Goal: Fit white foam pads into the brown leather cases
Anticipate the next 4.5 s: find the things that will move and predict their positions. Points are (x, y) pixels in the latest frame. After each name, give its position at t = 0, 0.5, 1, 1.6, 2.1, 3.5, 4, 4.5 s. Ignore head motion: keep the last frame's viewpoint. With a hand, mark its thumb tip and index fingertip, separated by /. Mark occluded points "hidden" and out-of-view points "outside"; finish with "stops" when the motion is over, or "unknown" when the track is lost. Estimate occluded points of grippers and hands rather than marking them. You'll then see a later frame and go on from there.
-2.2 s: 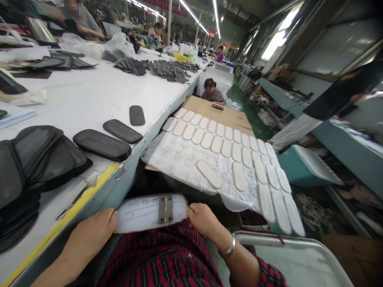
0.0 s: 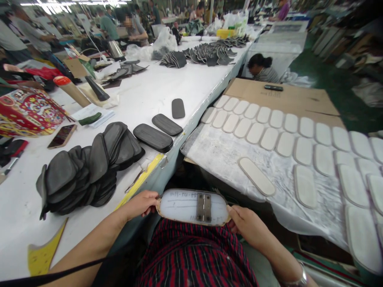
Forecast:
left hand: (160, 203)/(155, 207) (164, 203)/(158, 209) (162, 200)/(159, 206) (163, 197)/(160, 203) (173, 191)/(169, 199) (162, 206)/(161, 211) (160, 207)/(162, 206) (159, 204)/(156, 207)
right hand: (228, 207)/(229, 222) (233, 204)/(230, 221) (230, 207)/(230, 217) (226, 204)/(230, 214) (220, 194)/(223, 203) (228, 212)/(232, 224) stops

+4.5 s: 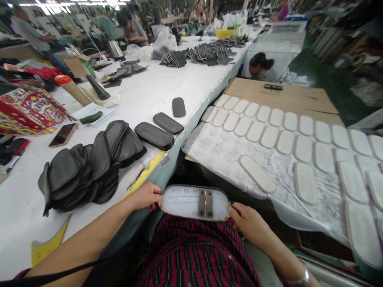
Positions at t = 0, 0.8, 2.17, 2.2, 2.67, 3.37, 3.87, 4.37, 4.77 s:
left hand: (162, 200)/(159, 203) (162, 199)/(160, 200) (166, 208)/(162, 210) (165, 207)/(162, 207) (162, 209)/(162, 201) (167, 207)/(165, 201) (171, 209)/(163, 221) (164, 198)/(162, 196) (164, 197)/(162, 205)
right hand: (229, 208)/(234, 220) (230, 207)/(235, 220) (225, 212)/(227, 225) (225, 213)/(227, 226) (224, 213)/(228, 227) (225, 212)/(231, 222) (224, 219)/(229, 227) (226, 203)/(230, 212) (228, 203)/(230, 213)

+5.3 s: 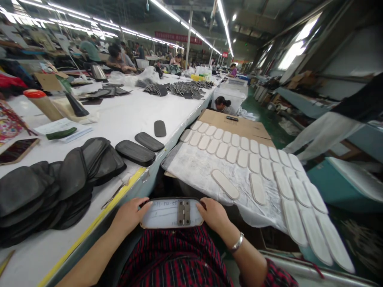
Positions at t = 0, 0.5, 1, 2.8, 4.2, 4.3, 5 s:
white oval foam pad: (225, 184) (225, 184) (225, 184) (222, 182) (169, 215) stops
left hand: (149, 203)/(148, 204) (149, 200)/(145, 209) (148, 225)/(147, 213) (139, 211)/(132, 203) (148, 213)/(146, 205) (148, 213)/(146, 205) (157, 224)/(171, 217)
right hand: (198, 203)/(201, 208) (199, 200)/(199, 207) (197, 229)/(198, 218) (222, 187)/(229, 184) (181, 229)/(177, 203) stops

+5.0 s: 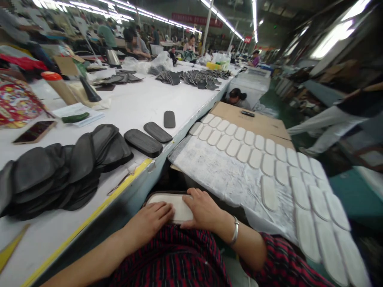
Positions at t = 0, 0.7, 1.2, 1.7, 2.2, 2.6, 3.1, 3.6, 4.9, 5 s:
left hand: (160, 218)/(175, 213) (175, 240)/(195, 212) (172, 232)/(195, 211) (172, 232)/(196, 212) (173, 220)/(195, 214) (172, 233)/(195, 213) (171, 249)/(195, 212) (180, 257)/(188, 208) (175, 196)/(179, 179) (176, 198)/(183, 183)
right hand: (183, 230)/(183, 200) (226, 185)/(225, 176) (201, 224)/(203, 226) (208, 205)/(209, 209) (202, 221)/(207, 232) (206, 219)/(209, 231) (210, 211)/(210, 220) (204, 211)/(209, 219) (207, 190)/(198, 191) (198, 197)/(194, 192)

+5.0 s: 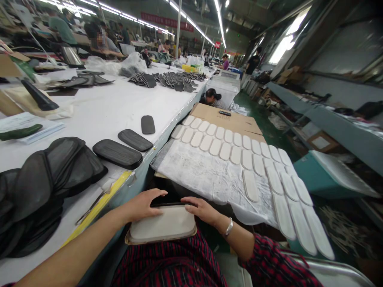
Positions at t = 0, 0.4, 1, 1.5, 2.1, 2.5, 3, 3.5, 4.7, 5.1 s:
brown leather case with hinged plastic mould: (161, 225) (163, 224) (163, 223) (162, 224) (160, 226) (159, 225) (157, 228) (158, 226) (161, 235) (163, 238)
white oval foam pad: (162, 223) (164, 222) (164, 222) (163, 224) (160, 225) (160, 225) (157, 227) (159, 224) (161, 231) (163, 234)
left hand: (161, 211)/(168, 193) (161, 214)/(173, 203) (160, 212)/(176, 202) (159, 214)/(174, 203) (160, 215)/(170, 196) (157, 218)/(164, 208) (156, 219)/(164, 211) (139, 220)/(148, 212) (164, 253)/(169, 237) (166, 248)/(171, 237)
right hand: (185, 206)/(180, 201) (187, 210)/(180, 198) (186, 204)/(181, 208) (185, 205)/(186, 209) (183, 225)/(182, 207) (176, 220)/(171, 208) (173, 222)/(171, 213) (152, 206)/(149, 213) (190, 249)/(185, 242) (191, 242)/(189, 245)

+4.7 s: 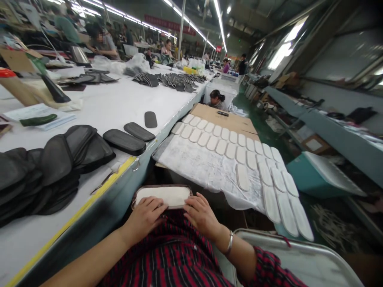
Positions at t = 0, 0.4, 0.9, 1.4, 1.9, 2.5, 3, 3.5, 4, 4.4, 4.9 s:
brown leather case with hinged plastic mould: (163, 200) (164, 202) (163, 197) (155, 200) (155, 198) (156, 214) (164, 207) (164, 198) (166, 198) (163, 197) (161, 195)
white oval foam pad: (163, 197) (164, 198) (164, 195) (155, 197) (156, 195) (156, 208) (164, 204) (164, 196) (166, 196) (164, 195) (162, 194)
yellow plastic scraper: outside outside outside outside outside outside (126, 218) (218, 211) (206, 199) (196, 189) (195, 187)
left hand: (164, 218)/(169, 207) (166, 214)/(170, 207) (166, 205)/(168, 199) (146, 210)/(135, 190) (144, 203)/(136, 189) outside (109, 259)/(118, 242) (180, 214)/(176, 183) (181, 207)/(179, 186) (184, 210)/(182, 187) (185, 213)/(182, 181)
right hand: (185, 215)/(182, 210) (187, 209)/(185, 212) (185, 204)/(185, 192) (163, 218)/(163, 181) (146, 209)/(149, 180) (155, 219)/(154, 198) (125, 235)/(117, 222) (214, 208)/(210, 208) (201, 195)/(206, 204) (190, 181)/(194, 189) (190, 180)/(194, 187)

